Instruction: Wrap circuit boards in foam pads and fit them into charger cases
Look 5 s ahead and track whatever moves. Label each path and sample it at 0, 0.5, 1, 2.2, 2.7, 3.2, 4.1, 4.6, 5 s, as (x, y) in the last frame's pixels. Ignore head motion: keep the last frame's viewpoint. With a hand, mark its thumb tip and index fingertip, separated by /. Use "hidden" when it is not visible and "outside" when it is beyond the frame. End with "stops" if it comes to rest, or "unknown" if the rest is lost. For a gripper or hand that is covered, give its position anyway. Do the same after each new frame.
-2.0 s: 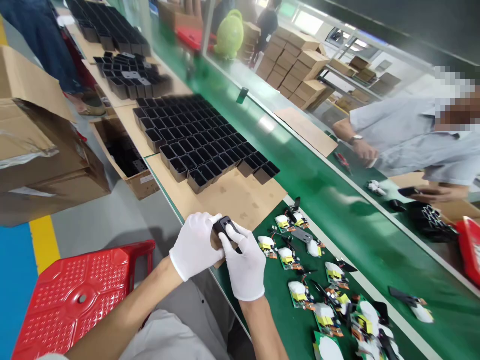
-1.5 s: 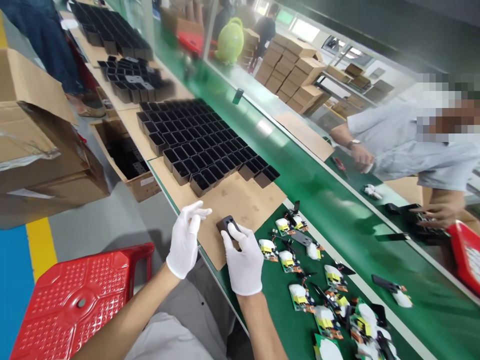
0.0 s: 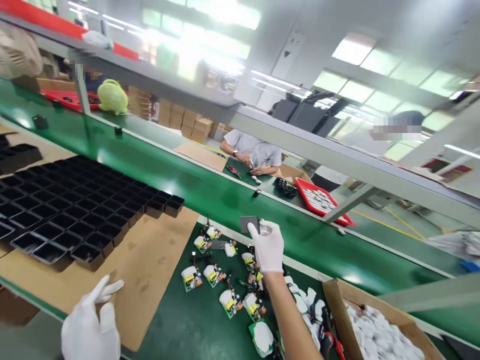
black charger case with cover: (249, 225) (286, 234) (189, 189) stops
circuit board with foam pad and plug cover: (201, 243) (201, 243) (201, 243) (205, 236) hidden hidden (197, 275) (208, 282) (207, 294)
left hand: (106, 299)/(110, 276) (104, 294)/(107, 277) (106, 293)/(108, 274) (131, 275)/(131, 266) unknown
right hand: (254, 221)/(257, 222) (269, 224)/(273, 224) (256, 216)/(259, 211) (210, 242)/(199, 233) unknown

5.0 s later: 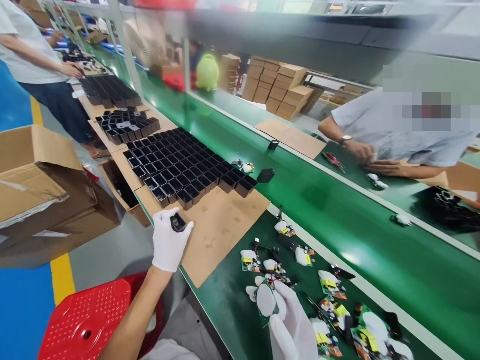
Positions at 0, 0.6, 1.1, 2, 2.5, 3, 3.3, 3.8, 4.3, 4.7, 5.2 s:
open black charger case: (178, 222) (283, 339) (282, 339) (271, 335) (268, 330) (265, 330) (267, 331) (261, 323) (241, 301) (203, 260) (194, 255)
circuit board with foam pad and plug cover: (267, 301) outside outside (298, 353) (293, 346) (288, 344) (284, 340) (278, 337) (253, 310) (214, 257) (205, 250)
left hand: (190, 224)/(178, 210) outside/(294, 305) outside/(311, 310) outside/(296, 305) (279, 344)/(288, 300) (279, 357)/(288, 300) (278, 342)/(289, 302) (282, 346)/(280, 303) (260, 322)/(252, 276) (208, 257)/(207, 242) (192, 257)/(197, 243)
right hand: (271, 307)/(270, 282) outside/(338, 353) outside/(332, 337) outside/(315, 336) (294, 339)/(303, 329) (289, 342)/(299, 327) (278, 342)/(292, 321) (261, 337)/(277, 315) (247, 313)/(260, 291) (215, 270)/(208, 257) (206, 262)/(200, 252)

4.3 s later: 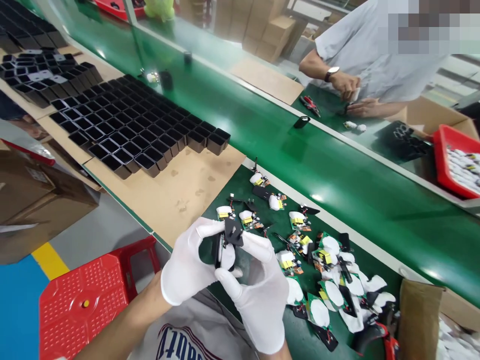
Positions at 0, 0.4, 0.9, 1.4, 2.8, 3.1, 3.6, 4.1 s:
open black charger case: (217, 250) (179, 221) (168, 218) (166, 212) (170, 208) (175, 209) stops
circuit board with foam pad and plug cover: (227, 256) (190, 216) (180, 211) (173, 205) (175, 205) stops
left hand: (236, 263)/(225, 227) (185, 217)/(180, 203) (169, 221)/(168, 206) (169, 213)/(165, 200) (168, 212)/(166, 199) (174, 211)/(168, 201) (173, 213)/(171, 204) (176, 210)/(169, 203)
right hand: (223, 259)/(232, 239) (193, 227)/(184, 218) (183, 222)/(175, 215) (176, 214)/(171, 206) (173, 208)/(174, 199) (178, 207)/(182, 197) (177, 207)/(181, 205) (179, 207)/(185, 202)

